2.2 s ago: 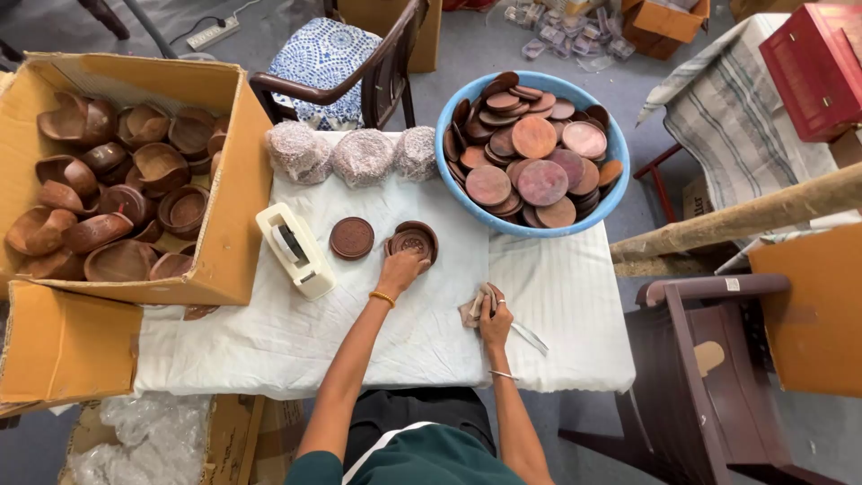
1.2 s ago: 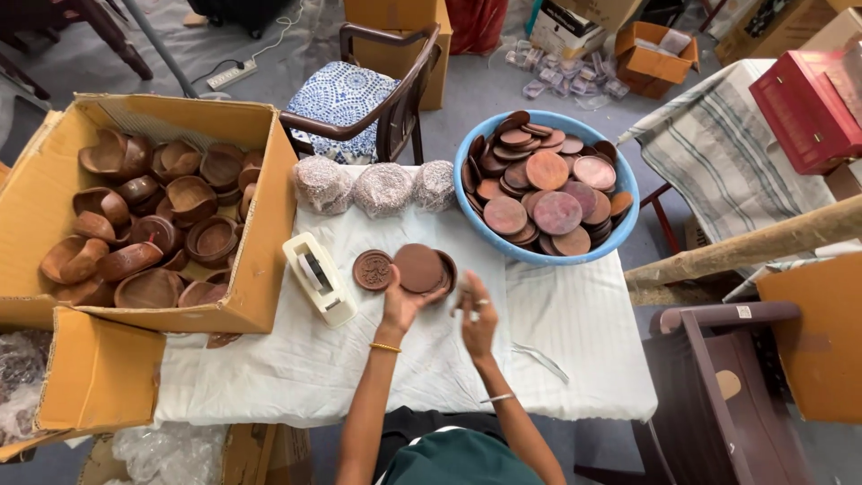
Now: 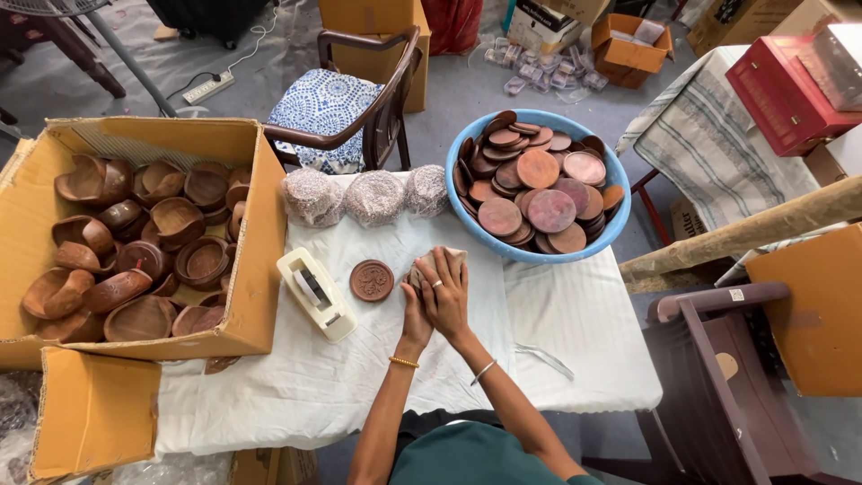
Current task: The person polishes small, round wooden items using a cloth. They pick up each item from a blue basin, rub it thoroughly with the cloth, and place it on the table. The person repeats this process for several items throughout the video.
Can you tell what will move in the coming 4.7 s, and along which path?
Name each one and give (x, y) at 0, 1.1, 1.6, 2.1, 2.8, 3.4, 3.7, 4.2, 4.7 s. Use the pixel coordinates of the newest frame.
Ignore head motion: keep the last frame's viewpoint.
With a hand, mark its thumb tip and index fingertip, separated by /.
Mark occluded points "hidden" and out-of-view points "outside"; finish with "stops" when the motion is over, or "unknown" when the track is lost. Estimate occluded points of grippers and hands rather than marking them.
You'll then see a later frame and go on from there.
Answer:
small beige polishing cloth: (448, 257) (439, 268) (433, 274) (452, 264) (438, 279) (460, 267) (430, 278) (455, 285) (433, 278)
left hand: (401, 284)/(427, 262) (410, 285)/(423, 262) (449, 301)/(447, 287) (449, 294)/(441, 273) (438, 292)/(433, 283) (440, 288)/(434, 275) (439, 297)/(436, 291) (433, 286)/(427, 272) (437, 293)/(435, 281)
right hand: (423, 279)/(417, 259) (424, 294)/(416, 269) (444, 270)/(437, 255) (457, 264)/(442, 257) (438, 288)/(429, 274) (471, 261)/(463, 248) (432, 288)/(425, 280) (465, 280)/(461, 264) (433, 293)/(425, 280)

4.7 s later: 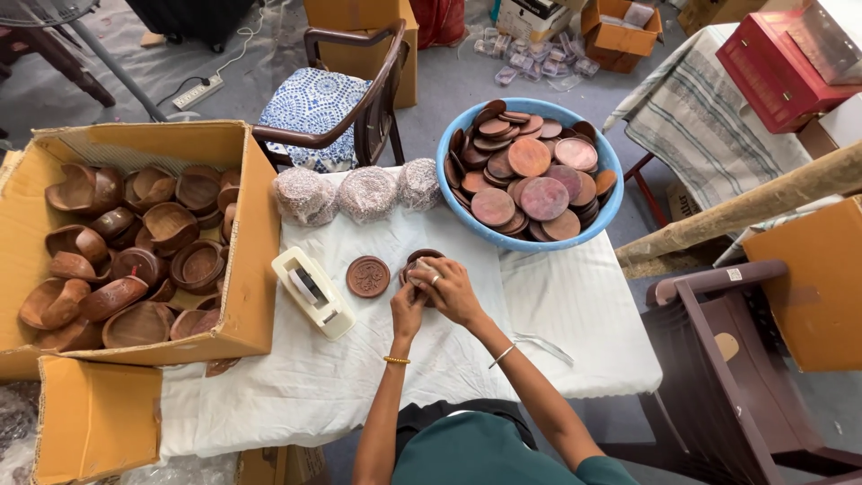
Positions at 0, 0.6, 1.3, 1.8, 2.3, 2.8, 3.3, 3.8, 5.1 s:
small beige polishing cloth: (420, 271) (442, 275) (449, 275) (422, 279) (444, 277) (416, 272) (437, 266) (427, 260) (427, 269)
left hand: (427, 285)/(425, 274) (422, 281)/(415, 269) (433, 279)/(421, 268) (436, 298)/(431, 286) (430, 278)/(417, 265) (428, 286)/(426, 276) (408, 277)/(419, 269) stops
right hand: (421, 286)/(412, 272) (443, 272)/(443, 253) (452, 268)/(450, 253) (420, 285)/(413, 275) (450, 270)/(454, 256) (410, 288)/(404, 278) (438, 270)/(442, 248) (423, 268)/(422, 242) (420, 288)/(413, 266)

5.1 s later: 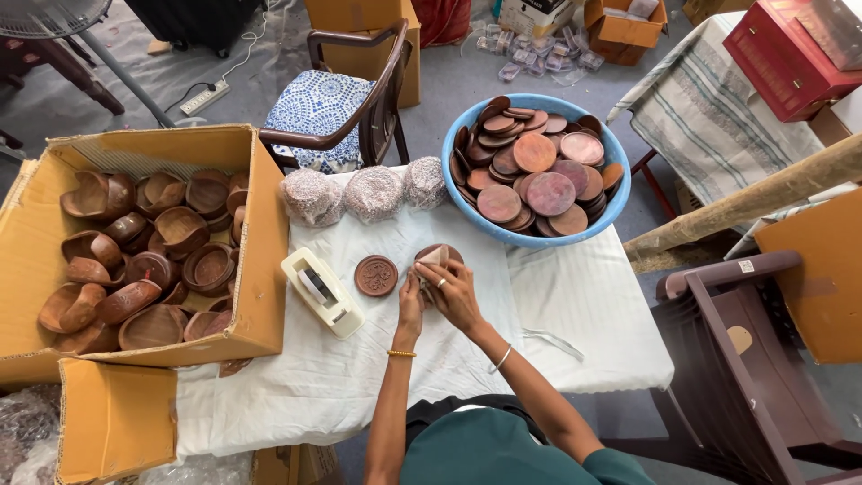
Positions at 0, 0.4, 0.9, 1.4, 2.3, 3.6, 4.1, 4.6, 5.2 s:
round dark wooden coaster: (438, 268) (432, 274) (428, 277) (438, 274) (428, 276) stops
right hand: (425, 285)/(418, 262) (446, 269)/(448, 247) (433, 266)/(427, 243) (426, 295)/(424, 266) (443, 261)/(445, 242) (428, 269)/(429, 242) (445, 259)/(443, 239) (435, 258)/(434, 251) (458, 255)/(457, 247)

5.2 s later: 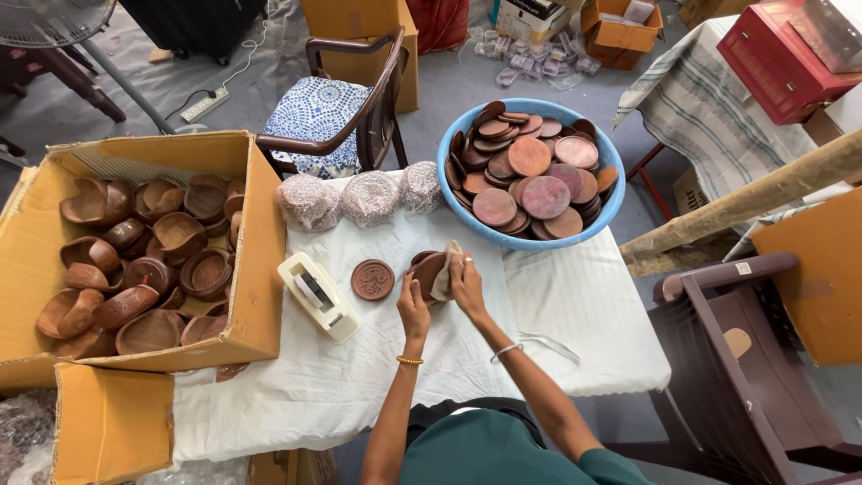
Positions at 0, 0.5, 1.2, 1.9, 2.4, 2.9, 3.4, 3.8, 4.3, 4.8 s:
small beige polishing cloth: (446, 273) (440, 272) (439, 283) (439, 253) (432, 253) (428, 258) (434, 257) (425, 264) (422, 273) (423, 288)
left hand: (414, 278)/(414, 268) (404, 278)/(410, 267) (414, 274)/(411, 268) (397, 256)/(442, 242) (399, 263)/(429, 247) (403, 265)/(429, 252) (407, 267)/(430, 255) (405, 265)/(430, 252) (396, 265)/(426, 252) (390, 267)/(424, 253)
right hand: (459, 255)/(459, 248) (441, 259)/(444, 252) (436, 276)/(440, 266) (438, 270)/(437, 251) (436, 270)/(426, 257) (432, 265)/(426, 250) (433, 262)/(436, 236) (428, 277)/(423, 263) (423, 286)/(414, 277) (420, 301)/(416, 290)

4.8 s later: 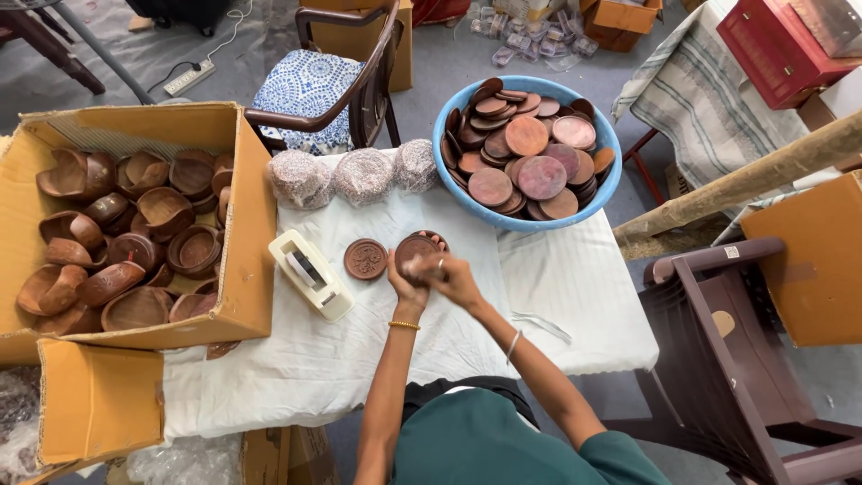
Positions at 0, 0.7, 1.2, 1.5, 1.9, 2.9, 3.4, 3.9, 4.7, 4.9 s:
small beige polishing cloth: (422, 268) (428, 240) (431, 247) (418, 279) (412, 261) (406, 276) (434, 236) (422, 239) (434, 241) (399, 262)
right hand: (419, 280)/(414, 270) (441, 255)/(431, 238) (447, 262)/(438, 240) (428, 291)/(418, 276) (417, 269)/(411, 258) (413, 282)/(410, 271) (438, 242)/(440, 231) (427, 246)/(426, 235) (436, 246)/(437, 237) (409, 270)/(404, 262)

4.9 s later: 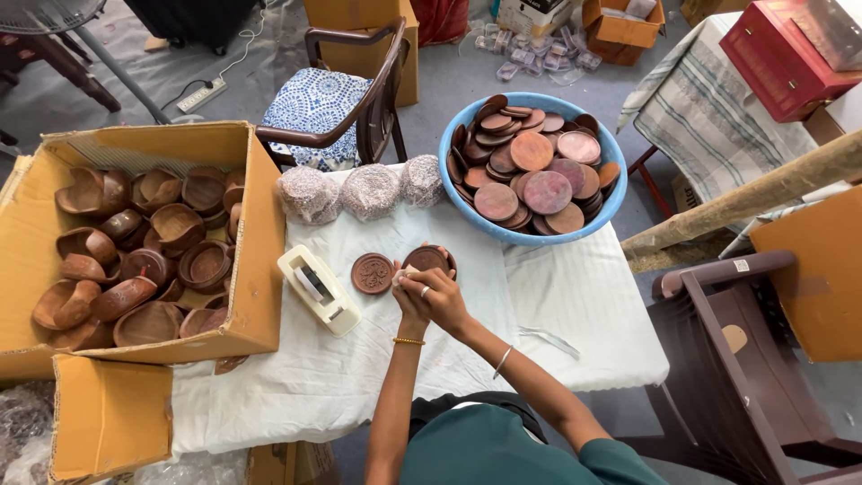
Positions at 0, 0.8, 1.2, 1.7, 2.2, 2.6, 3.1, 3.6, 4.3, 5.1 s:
round dark wooden coaster: (424, 269) (423, 268) (421, 271) (420, 275) (428, 272) (425, 279) (428, 276) (423, 273) (423, 277) (445, 303)
small beige polishing cloth: (403, 276) (420, 286) (411, 264) (437, 271) (405, 281) (432, 257) (433, 252) (437, 260) (429, 249) (464, 290)
left hand: (393, 260)/(425, 243) (394, 259)/(422, 245) (398, 257)/(424, 243) (393, 261)/(423, 246) (397, 262)/(425, 248) (402, 263)/(426, 252) (405, 261)/(428, 248) (399, 260)/(424, 247) (401, 262)/(423, 250) (443, 292)/(449, 289)
right hand: (413, 284)/(408, 275) (423, 295)/(423, 286) (417, 266)/(416, 256) (440, 288)/(435, 279) (419, 288)/(413, 280) (439, 270)/(438, 259) (441, 266)/(437, 251) (447, 279)/(435, 260) (442, 270)/(429, 246) (471, 290)/(466, 280)

